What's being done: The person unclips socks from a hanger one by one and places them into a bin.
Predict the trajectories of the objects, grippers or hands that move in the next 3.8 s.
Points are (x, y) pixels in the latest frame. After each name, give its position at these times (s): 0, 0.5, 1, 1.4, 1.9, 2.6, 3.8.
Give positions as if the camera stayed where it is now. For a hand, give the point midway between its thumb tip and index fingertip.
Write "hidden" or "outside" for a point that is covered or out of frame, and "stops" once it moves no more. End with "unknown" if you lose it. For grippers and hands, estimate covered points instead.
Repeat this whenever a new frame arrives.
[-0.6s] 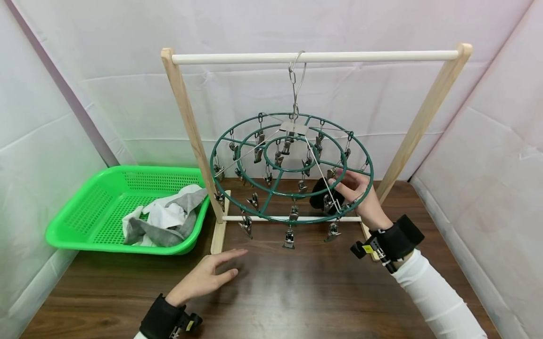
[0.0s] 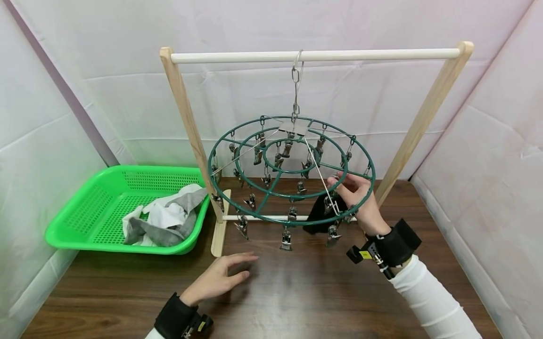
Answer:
black sock: (324, 213) (314, 221) (298, 244) (290, 247) (282, 247) (278, 250) (204, 226)
left hand: (257, 261) (270, 250) (285, 232) (294, 229) (286, 229) (279, 244) (212, 205)
right hand: (332, 177) (324, 190) (302, 205) (290, 206) (283, 209) (283, 203) (297, 207)

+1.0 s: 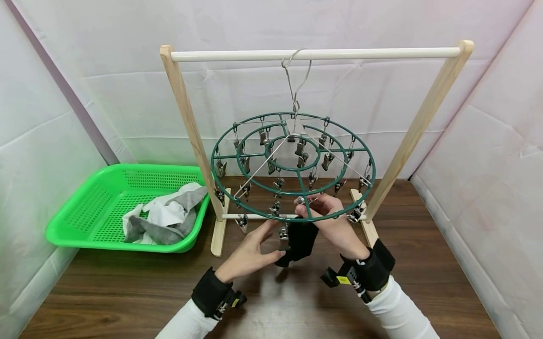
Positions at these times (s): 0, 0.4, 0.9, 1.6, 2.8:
black sock: (298, 242) (290, 246) (281, 245) (278, 248) (204, 224)
left hand: (285, 231) (294, 227) (285, 228) (279, 243) (212, 204)
right hand: (301, 204) (290, 205) (283, 208) (283, 202) (296, 206)

